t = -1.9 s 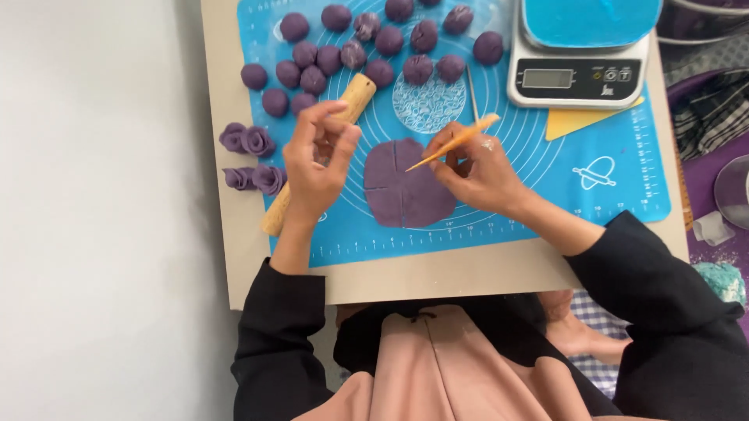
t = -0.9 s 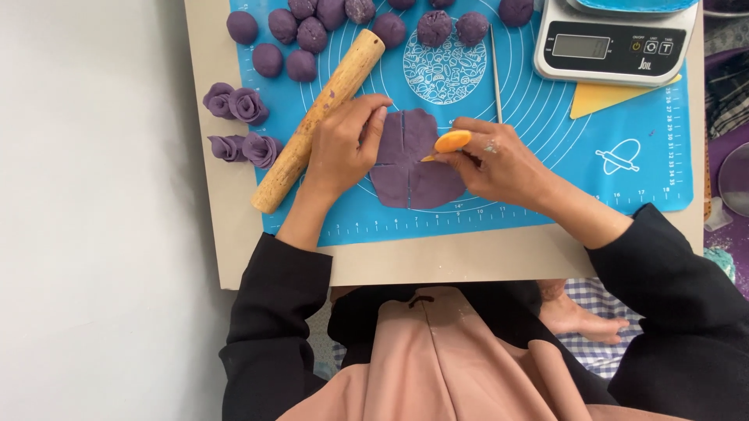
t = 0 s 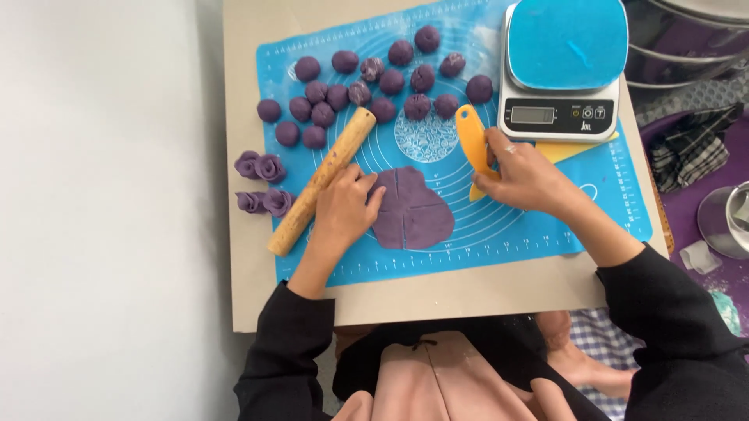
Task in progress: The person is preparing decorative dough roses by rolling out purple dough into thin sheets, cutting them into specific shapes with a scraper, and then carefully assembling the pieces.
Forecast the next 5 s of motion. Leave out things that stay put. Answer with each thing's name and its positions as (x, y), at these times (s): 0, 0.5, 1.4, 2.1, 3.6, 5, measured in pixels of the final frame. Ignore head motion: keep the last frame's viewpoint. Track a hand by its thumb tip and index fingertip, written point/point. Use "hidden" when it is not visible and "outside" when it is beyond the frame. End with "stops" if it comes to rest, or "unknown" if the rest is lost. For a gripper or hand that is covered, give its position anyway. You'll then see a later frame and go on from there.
yellow plastic scraper with handle: (476, 152) (456, 158) (458, 168) (458, 168) (458, 168) (354, 174)
thin metal stick: (487, 132) (505, 154) stops
left hand: (382, 189)/(376, 177) (376, 177)/(375, 175) (399, 195)/(393, 200) (386, 209)/(384, 206) (376, 182)/(373, 175) (369, 160)/(382, 163)
right hand: (476, 178)/(486, 155) (461, 174)/(459, 141) (404, 213)/(387, 164) (400, 200)/(387, 151) (495, 153)/(508, 156) (426, 173)/(412, 165)

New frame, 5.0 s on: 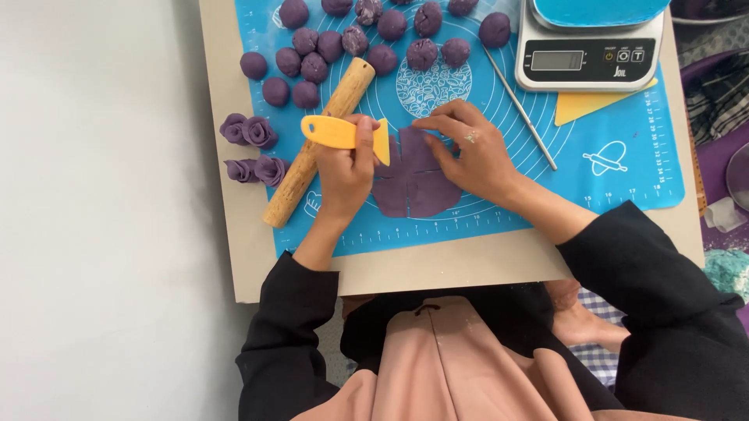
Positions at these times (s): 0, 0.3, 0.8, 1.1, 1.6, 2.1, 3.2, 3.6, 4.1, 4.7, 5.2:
yellow plastic scraper with handle: (349, 136) (377, 142) (380, 139) (378, 117) (411, 138) (471, 102) (474, 105) (474, 105) (474, 105) (474, 105) (470, 120)
left hand: (364, 119)/(380, 122) (394, 128)/(399, 131) (396, 127)/(399, 127) (393, 107)/(396, 107) (432, 151)/(425, 119) (382, 144)/(374, 141) (410, 167)/(408, 157) (392, 169)/(398, 165) (380, 166)/(386, 166) (371, 168)/(362, 180) (385, 151)/(380, 162)
right hand: (430, 132)/(415, 124) (425, 135)/(414, 131) (427, 133)/(418, 131) (429, 131)/(418, 127) (453, 117)/(431, 101) (505, 88)/(486, 83) (409, 166)/(399, 135) (412, 164)/(405, 148) (407, 155)/(404, 150) (491, 90)/(493, 75) (470, 137)/(489, 119)

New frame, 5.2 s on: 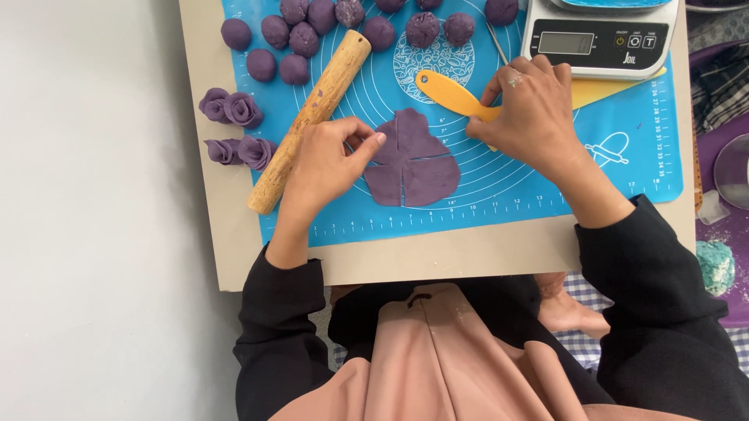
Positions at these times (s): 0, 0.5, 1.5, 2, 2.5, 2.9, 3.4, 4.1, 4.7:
yellow plastic scraper with handle: (470, 106) (393, 128) (370, 153) (358, 148) (413, 148) (480, 121) stops
left hand: (382, 137)/(376, 148) (422, 138)/(421, 135) (388, 160)/(370, 174) (377, 155)/(356, 168) (425, 169)/(397, 182) (372, 126)/(361, 118) (378, 141)/(373, 141) (388, 157)/(397, 143) (395, 158)/(395, 145)
right hand: (470, 124)/(490, 105) (413, 147)/(413, 117) (439, 115)/(429, 107) (440, 113)/(431, 105) (420, 142)/(410, 139) (468, 80)/(477, 108) (462, 88)/(468, 83) (409, 149)/(404, 141) (401, 156)/(402, 150)

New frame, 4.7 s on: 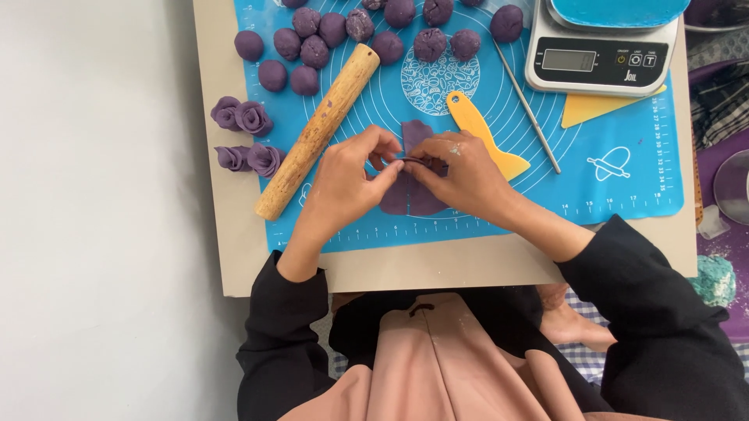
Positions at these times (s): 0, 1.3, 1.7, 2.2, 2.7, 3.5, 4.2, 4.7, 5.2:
left hand: (401, 167)/(401, 154) (391, 187)/(390, 189) (391, 160)/(391, 160) (399, 166)/(406, 165) (399, 180)/(402, 166) (402, 170)/(405, 174) (399, 172)/(402, 166) (402, 167)/(405, 169) (366, 175)/(369, 166)
right hand: (407, 165)/(408, 159) (422, 177)/(422, 169) (420, 180)/(422, 173) (415, 177)/(418, 171) (417, 166)/(419, 158) (415, 177)/(407, 163) (416, 176)/(409, 156) stops

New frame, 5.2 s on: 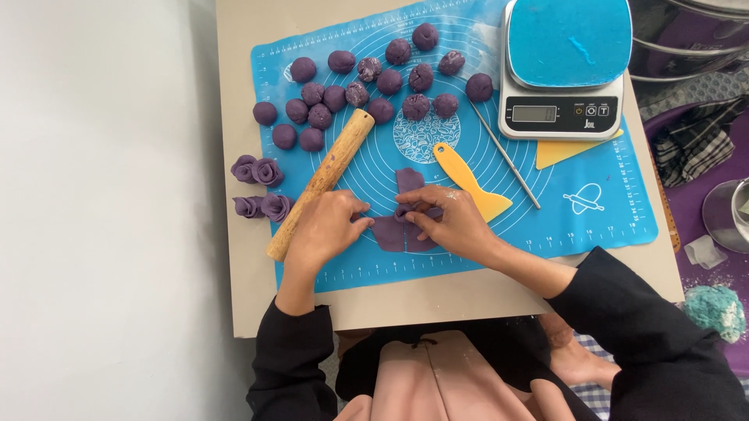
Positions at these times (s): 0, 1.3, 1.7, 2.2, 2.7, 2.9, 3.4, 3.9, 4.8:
left hand: (366, 219)/(368, 212) (379, 228)/(373, 226) (388, 224)/(378, 221) (382, 210)/(382, 210) (394, 200)/(395, 194) (396, 199)/(404, 186) (388, 218)/(388, 217) (395, 236)/(389, 239) (398, 227)/(397, 235)
right hand: (413, 218)/(400, 202) (408, 217)/(399, 201) (406, 215)/(397, 198) (405, 215)/(396, 198) (406, 215)/(400, 180) (407, 214)/(409, 165) (407, 214)/(409, 161) (403, 211)/(406, 160) (406, 236)/(398, 173)

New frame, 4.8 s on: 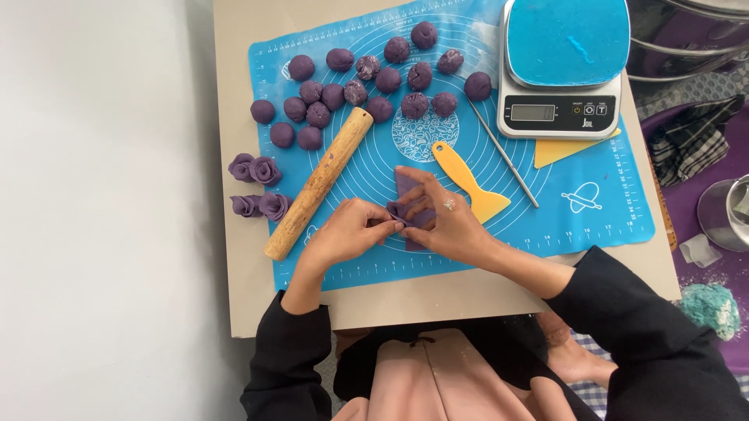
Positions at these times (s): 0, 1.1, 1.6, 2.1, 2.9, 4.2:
left hand: (397, 225)/(396, 233) (390, 212)/(408, 195) (392, 207)/(402, 200) (394, 210)/(405, 209) (393, 210)/(404, 203) (394, 213)/(395, 168)
right hand: (406, 234)/(397, 171) (414, 229)/(407, 156) (412, 235)/(401, 163) (417, 217)/(405, 159) (410, 214)/(405, 150) (408, 222)/(404, 155)

